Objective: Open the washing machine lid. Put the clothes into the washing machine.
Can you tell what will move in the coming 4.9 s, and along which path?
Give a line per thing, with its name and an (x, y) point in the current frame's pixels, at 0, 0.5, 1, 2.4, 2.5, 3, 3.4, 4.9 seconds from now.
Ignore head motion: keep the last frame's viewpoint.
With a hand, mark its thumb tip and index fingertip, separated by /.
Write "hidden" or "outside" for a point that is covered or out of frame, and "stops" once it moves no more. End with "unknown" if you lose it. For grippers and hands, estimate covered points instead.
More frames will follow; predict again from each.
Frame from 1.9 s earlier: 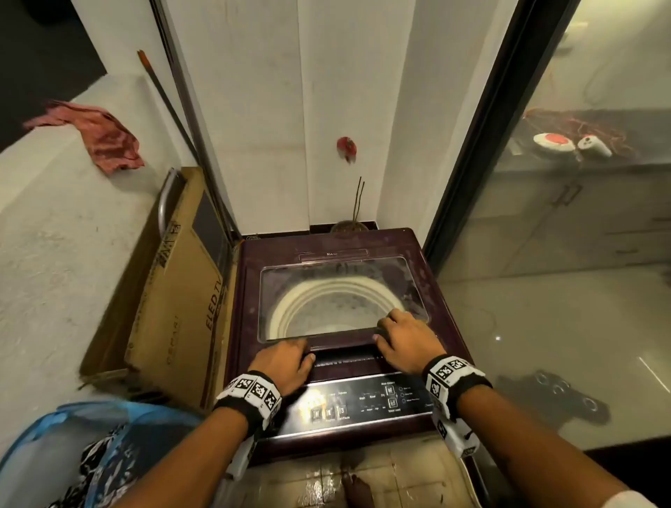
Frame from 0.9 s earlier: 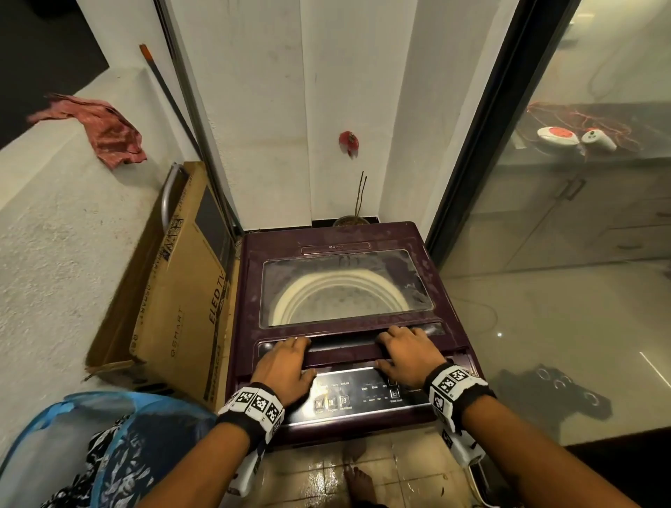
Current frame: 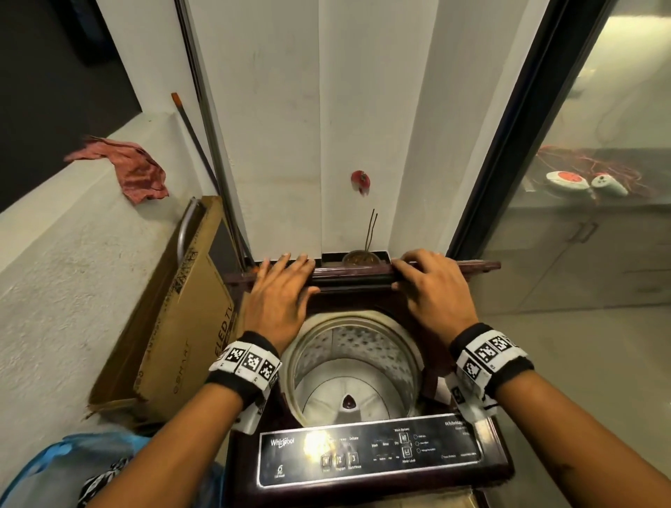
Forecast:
maroon washing machine lid with glass window: (356, 275) (354, 263) (348, 255) (348, 248) (346, 250) (343, 248) stops
left hand: (313, 289)/(309, 263) (313, 256)/(308, 217) (311, 243)/(285, 197) (303, 242)/(281, 210) (304, 245)/(283, 213) (306, 251)/(286, 221) (304, 259)/(288, 230) outside
right hand: (398, 286)/(397, 262) (394, 249)/(388, 224) (392, 230)/(382, 191) (372, 208)/(367, 168) (373, 211)/(367, 168) (382, 218)/(377, 182) (389, 238)/(389, 232) (86, 414)/(88, 404)

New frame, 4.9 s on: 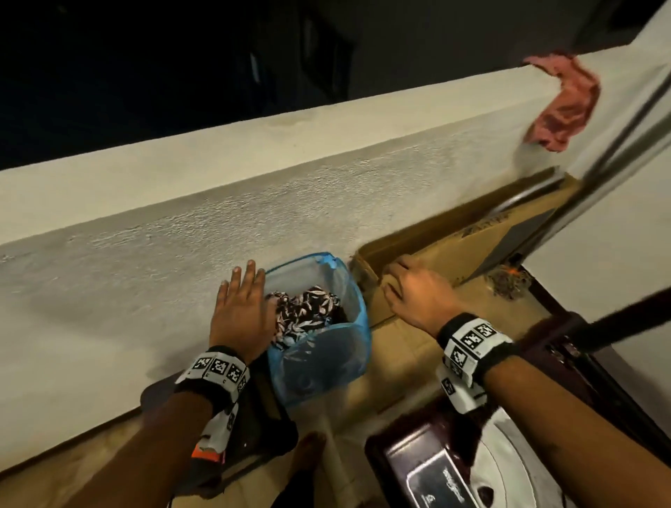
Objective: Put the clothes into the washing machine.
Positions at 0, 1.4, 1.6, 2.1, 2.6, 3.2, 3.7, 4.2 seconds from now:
black and white patterned garment: (304, 314) (288, 323) (285, 315) (289, 282) (300, 220) (577, 283) outside outside
left hand: (272, 298)/(262, 270) (256, 307)/(250, 291) (256, 306)/(250, 289) (260, 297)/(242, 278) (295, 303)/(265, 259) (512, 278)/(480, 197) outside/(664, 395) (536, 387)/(520, 348)
right hand: (386, 287)/(389, 278) (292, 327)/(282, 321) (288, 315)/(282, 311) (305, 280)/(290, 269) (326, 221)/(307, 193) (631, 299)/(627, 242) outside (649, 503)/(631, 471)

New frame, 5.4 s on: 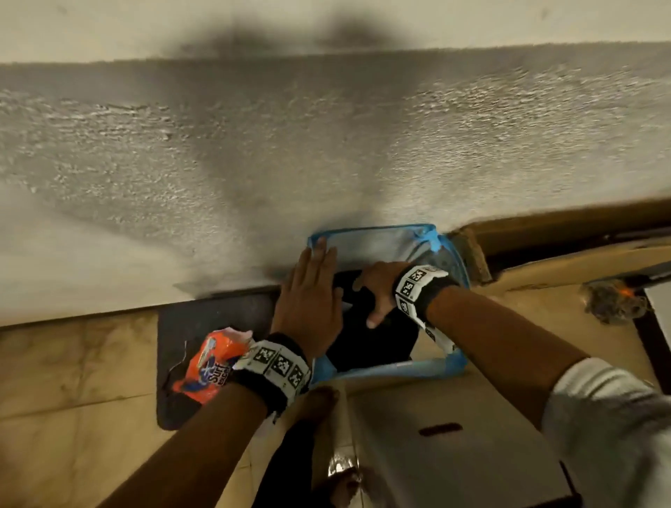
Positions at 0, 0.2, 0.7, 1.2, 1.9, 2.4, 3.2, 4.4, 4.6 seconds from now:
black garment: (372, 333) (363, 326) (365, 326) (380, 306) (432, 278) (500, 207) outside outside outside
left hand: (337, 289)/(330, 248) (332, 293)/(327, 252) (337, 300)/(331, 260) (348, 292)/(332, 250) (348, 335)/(337, 256) (449, 355)/(390, 232) unknown
right hand: (367, 329)/(356, 288) (380, 355)/(349, 303) (378, 319)/(371, 312) (397, 285)/(384, 255) (622, 213)/(566, 167) unknown

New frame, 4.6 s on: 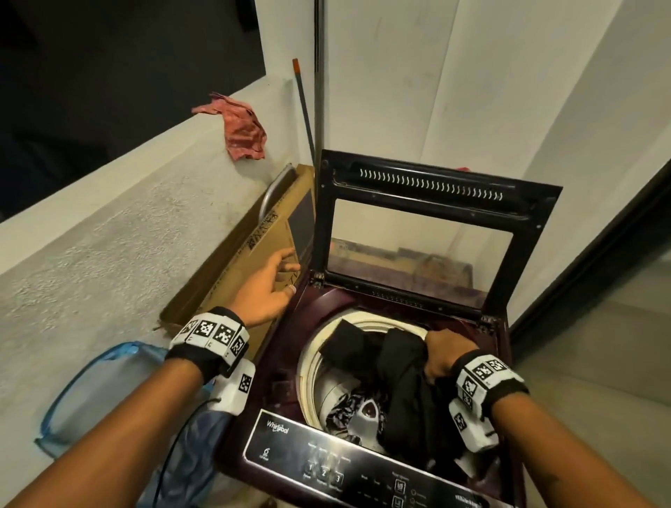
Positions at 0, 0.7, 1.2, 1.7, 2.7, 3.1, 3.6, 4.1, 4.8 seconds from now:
black garment: (404, 382) (379, 386) stops
khaki brown garment: hidden hidden (162, 405) (162, 405) (168, 426) (142, 410) (63, 357) (104, 260) (361, 323)
left hand: (293, 289)/(295, 250) (241, 316)/(244, 288) (34, 419)/(37, 400) (48, 438)/(21, 430) (51, 449)/(31, 433) (51, 442)/(20, 436) (53, 399)/outside (9, 286)/outside (280, 280)/(279, 210)
right hand: (430, 379)/(431, 356) (348, 306)/(347, 300) (150, 318)/(161, 320) (102, 403)/(98, 403) (149, 400)/(154, 397) (99, 387)/(100, 374) outside (37, 209)/outside (364, 317)/(359, 290)

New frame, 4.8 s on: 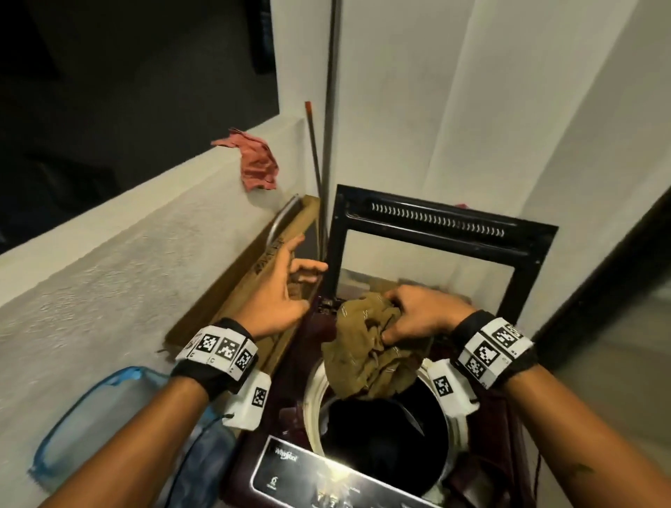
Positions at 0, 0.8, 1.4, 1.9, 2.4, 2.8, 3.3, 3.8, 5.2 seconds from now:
khaki brown garment: (369, 351) (358, 402) stops
blue plaid shirt: (178, 475) (178, 475) (178, 475) (178, 475) (167, 467) (164, 486) (131, 460) (48, 332) (352, 305)
left hand: (302, 304)/(305, 239) (211, 349)/(209, 316) (37, 451)/(9, 430) (40, 463)/(12, 458) (38, 495)/outside (35, 491)/outside (39, 489)/outside (79, 429)/outside (339, 186)/(311, 136)
right hand: (382, 342)/(374, 316) (350, 325)/(354, 318) (137, 348)/(146, 348) (96, 459)/(97, 447) outside (147, 481)/(151, 471) (115, 425)/(116, 418) (5, 262)/outside (395, 217)/(383, 211)

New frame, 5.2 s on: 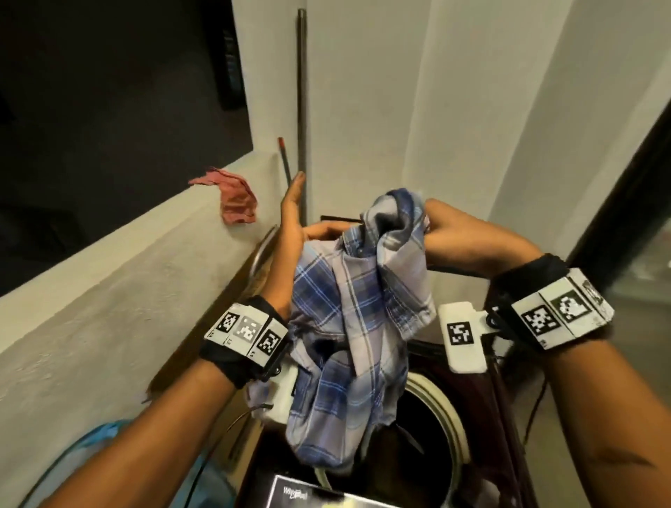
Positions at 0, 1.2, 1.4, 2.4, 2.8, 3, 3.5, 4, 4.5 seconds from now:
blue plaid shirt: (351, 330) (377, 455) stops
dark gray-green garment: hidden hidden hidden outside outside outside outside (4, 476) (153, 304)
left hand: (331, 222)/(302, 179) (289, 313)/(279, 282) (257, 327)/(250, 300) outside outside unknown
right hand: (385, 246)/(374, 241) (390, 361)/(390, 354) (367, 341)/(365, 338) outside outside outside outside (39, 442)/(15, 441) (177, 272)/(166, 258)

